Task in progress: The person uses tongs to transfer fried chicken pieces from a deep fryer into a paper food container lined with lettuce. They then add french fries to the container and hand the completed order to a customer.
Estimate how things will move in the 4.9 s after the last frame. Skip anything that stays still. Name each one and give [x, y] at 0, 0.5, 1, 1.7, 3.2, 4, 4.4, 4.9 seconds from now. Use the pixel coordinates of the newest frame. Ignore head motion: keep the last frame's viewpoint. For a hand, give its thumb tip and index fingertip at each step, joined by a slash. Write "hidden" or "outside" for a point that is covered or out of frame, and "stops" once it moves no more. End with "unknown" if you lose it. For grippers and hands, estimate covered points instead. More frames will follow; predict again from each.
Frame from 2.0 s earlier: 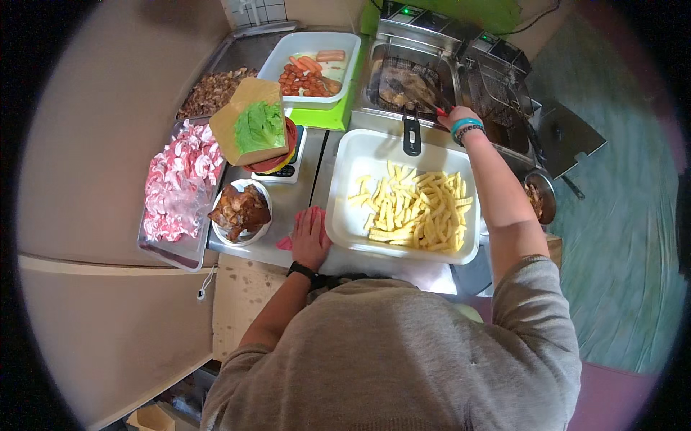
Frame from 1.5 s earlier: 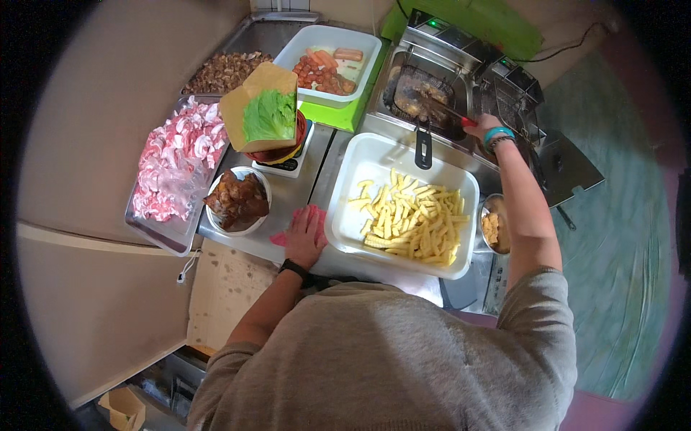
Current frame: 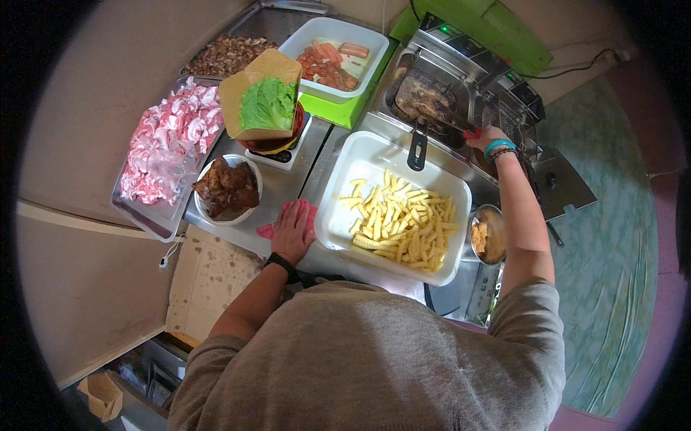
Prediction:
metal tongs with red handles: [447, 120] [458, 123] [459, 113] [457, 119] [440, 118] [456, 118] [465, 114] [447, 130]
right hand: [468, 142]/[479, 136] [483, 144]/[492, 139] [483, 141]/[492, 137] [480, 143]/[490, 140] [448, 135]/[463, 133] [472, 142]/[480, 136] [479, 143]/[489, 142] [465, 145]/[476, 138]

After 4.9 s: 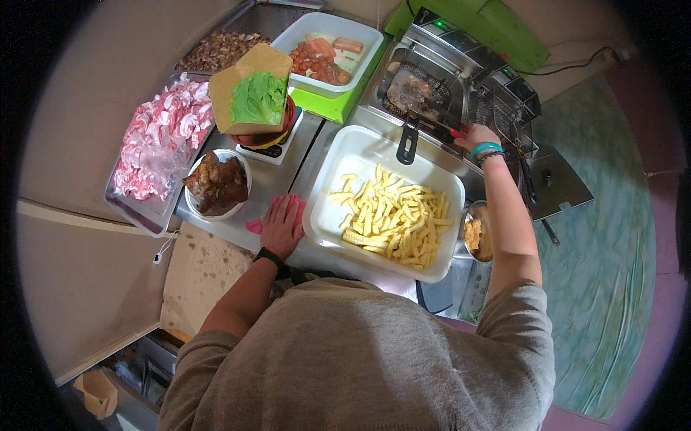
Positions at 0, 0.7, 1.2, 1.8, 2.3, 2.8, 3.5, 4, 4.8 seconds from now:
metal tongs with red handles: [439, 125] [453, 110] [434, 109] [452, 124] [449, 103] [441, 116] [439, 112] [441, 118] [458, 108]
right hand: [457, 139]/[469, 133] [470, 134]/[481, 135] [446, 127]/[456, 124] [479, 142]/[487, 131] [472, 124]/[481, 120] [458, 131]/[466, 126] [459, 126]/[468, 121] [452, 134]/[465, 126] [478, 138]/[488, 136]

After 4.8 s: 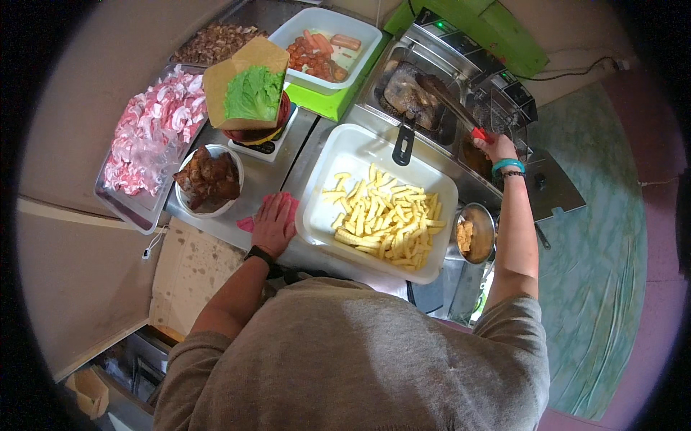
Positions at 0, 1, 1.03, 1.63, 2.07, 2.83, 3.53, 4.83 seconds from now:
metal tongs with red handles: [456, 110] [448, 127] [447, 125] [455, 130] [454, 128] [456, 118] [459, 117] [507, 114]
wire fryer basket with black handle: [412, 96] [413, 93] [411, 91] [416, 92] [414, 91] [414, 92] [414, 91] [439, 79]
orange-brown fried piece: hidden hidden hidden hidden hidden [423, 95] [426, 92] [484, 62]
batch of fried chicken pieces and fries: [410, 95] [413, 95] [411, 93] [416, 94] [414, 94] [413, 94] [412, 95] [442, 86]
left hand: [291, 223]/[287, 199] [410, 132]/[414, 146] [410, 133]/[413, 145] [386, 166]/[392, 165] [386, 168]/[392, 165] [386, 169]/[392, 166] [387, 168]/[392, 166] [413, 142]/[417, 142]
right hand: [474, 141]/[484, 139] [459, 154]/[474, 150] [461, 154]/[476, 151] [481, 160]/[491, 157] [480, 156]/[492, 151] [482, 143]/[492, 131] [492, 138]/[499, 124] [519, 158]/[527, 152]

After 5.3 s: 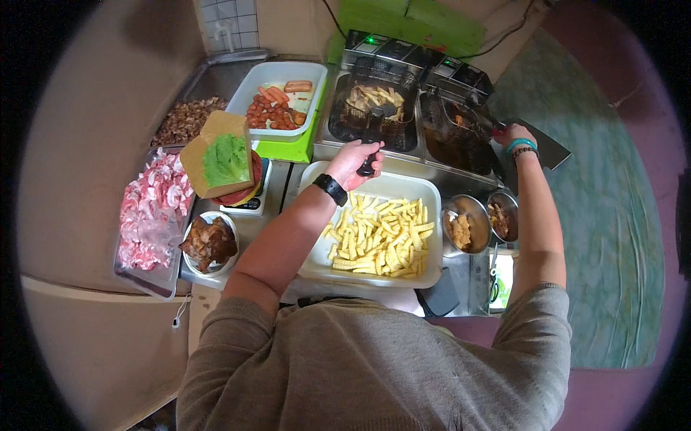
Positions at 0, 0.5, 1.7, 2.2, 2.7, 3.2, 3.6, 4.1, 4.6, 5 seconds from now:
metal tongs with red handles: [483, 124] [463, 118] [477, 134] stops
wire fryer basket with black handle: [377, 97] [367, 110] [387, 77] [381, 98] [373, 103] [375, 108] [374, 96] [311, 137] [371, 87] [383, 90]
brown paper food container lined with lettuce: [218, 155] [218, 155] [230, 156] [238, 141] [316, 180] [326, 179] [325, 178] [315, 198] [315, 183] [326, 193]
batch of fried chicken pieces and fries: [375, 102] [365, 116] [378, 83] [376, 102] [369, 111] [371, 119] [381, 109] [320, 165] [313, 192] [323, 205]
left hand: [378, 144]/[384, 145] [371, 167]/[377, 167] [214, 175]/[214, 183] [219, 171]/[224, 167] [287, 212]/[284, 199] [292, 206]/[289, 192] [287, 203]/[288, 195] [280, 205]/[288, 200] [275, 208]/[288, 202] [277, 221]/[294, 216]
right hand: [496, 137]/[510, 134] [458, 126]/[469, 124] [395, 167]/[383, 166] [392, 172]/[380, 172] [398, 172]/[385, 173] [398, 176]/[387, 178] [387, 212]/[381, 205] [370, 229]/[375, 214] [383, 205]/[378, 194] [413, 126]/[397, 122]

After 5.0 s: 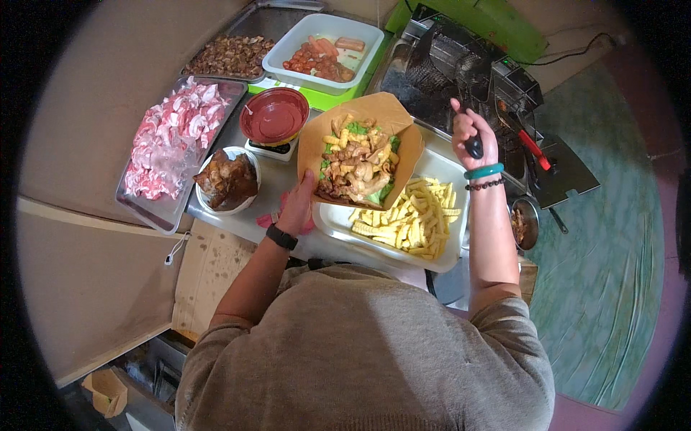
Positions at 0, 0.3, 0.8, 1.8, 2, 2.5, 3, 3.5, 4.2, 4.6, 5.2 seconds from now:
metal tongs with red handles: [524, 136] [524, 136] [524, 136] [524, 91] [501, 79] [486, 96] [482, 104] [498, 108] [520, 128] stops
wire fryer basket with black handle: [445, 67] [440, 63] [440, 73] [440, 73] [440, 73] [436, 79] [421, 86] [423, 96] stops
brown paper food container lined with lettuce: [360, 153] [370, 162] [380, 185] [382, 186] [382, 186] [381, 185] [381, 185] [382, 186] [388, 194] [389, 200] [389, 202]
orange-brown fried piece: [502, 107] [502, 107] [502, 107] [495, 52] [435, 76] [447, 88] hidden hidden hidden hidden hidden
batch of fried chicken pieces and fries: [357, 164] [368, 171] [376, 192] [377, 192] [376, 192] [377, 188] [375, 190] [375, 191] [380, 196] [378, 203] [378, 204]
left hand: [306, 170]/[324, 169] [323, 179]/[332, 181] [335, 193]/[340, 195] [337, 191]/[344, 197] [337, 189]/[345, 191] [337, 189]/[343, 189] [336, 191]/[340, 190] [333, 194]/[338, 194] [343, 194]/[349, 190] [348, 195]/[356, 184] [348, 196]/[355, 187]
right hand: [470, 110]/[455, 101] [463, 85]/[448, 80] [470, 109]/[472, 120] [539, 132]/[544, 130] [506, 118]/[507, 123] [458, 122]/[465, 119] [450, 138]/[456, 131] [498, 145]/[502, 147] [531, 133]/[541, 134] [402, 197]/[402, 189] [398, 198]/[402, 196]

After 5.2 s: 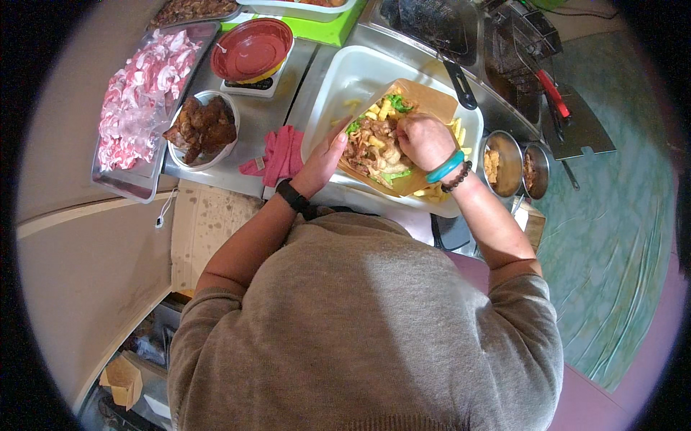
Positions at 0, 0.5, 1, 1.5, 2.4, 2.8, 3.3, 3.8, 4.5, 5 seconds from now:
brown paper food container lined with lettuce: [393, 140] [394, 139] [393, 141] [388, 123] [363, 116] stops
pink cloth: [278, 155] [278, 155] [278, 155] [278, 155] [294, 158] [273, 157] stops
batch of fried chicken pieces and fries: [379, 141] [380, 140] [382, 140] [376, 130] [365, 122] stops
left hand: [345, 134]/[352, 123] [345, 133]/[352, 122] [345, 135]/[350, 121] [335, 132]/[334, 126] [296, 119]/[301, 113] [288, 148]/[282, 128] [293, 151]/[286, 128] [293, 152]/[287, 129] [292, 150]/[288, 126] [294, 169]/[272, 142]
right hand: [403, 135]/[408, 133] [403, 142]/[407, 137] [418, 138]/[419, 132] [531, 164]/[532, 163] [446, 220]/[454, 218] [452, 221]/[452, 219] [455, 213]/[457, 212] [454, 215]/[460, 214] [492, 204]/[494, 204] [460, 185]/[459, 193]

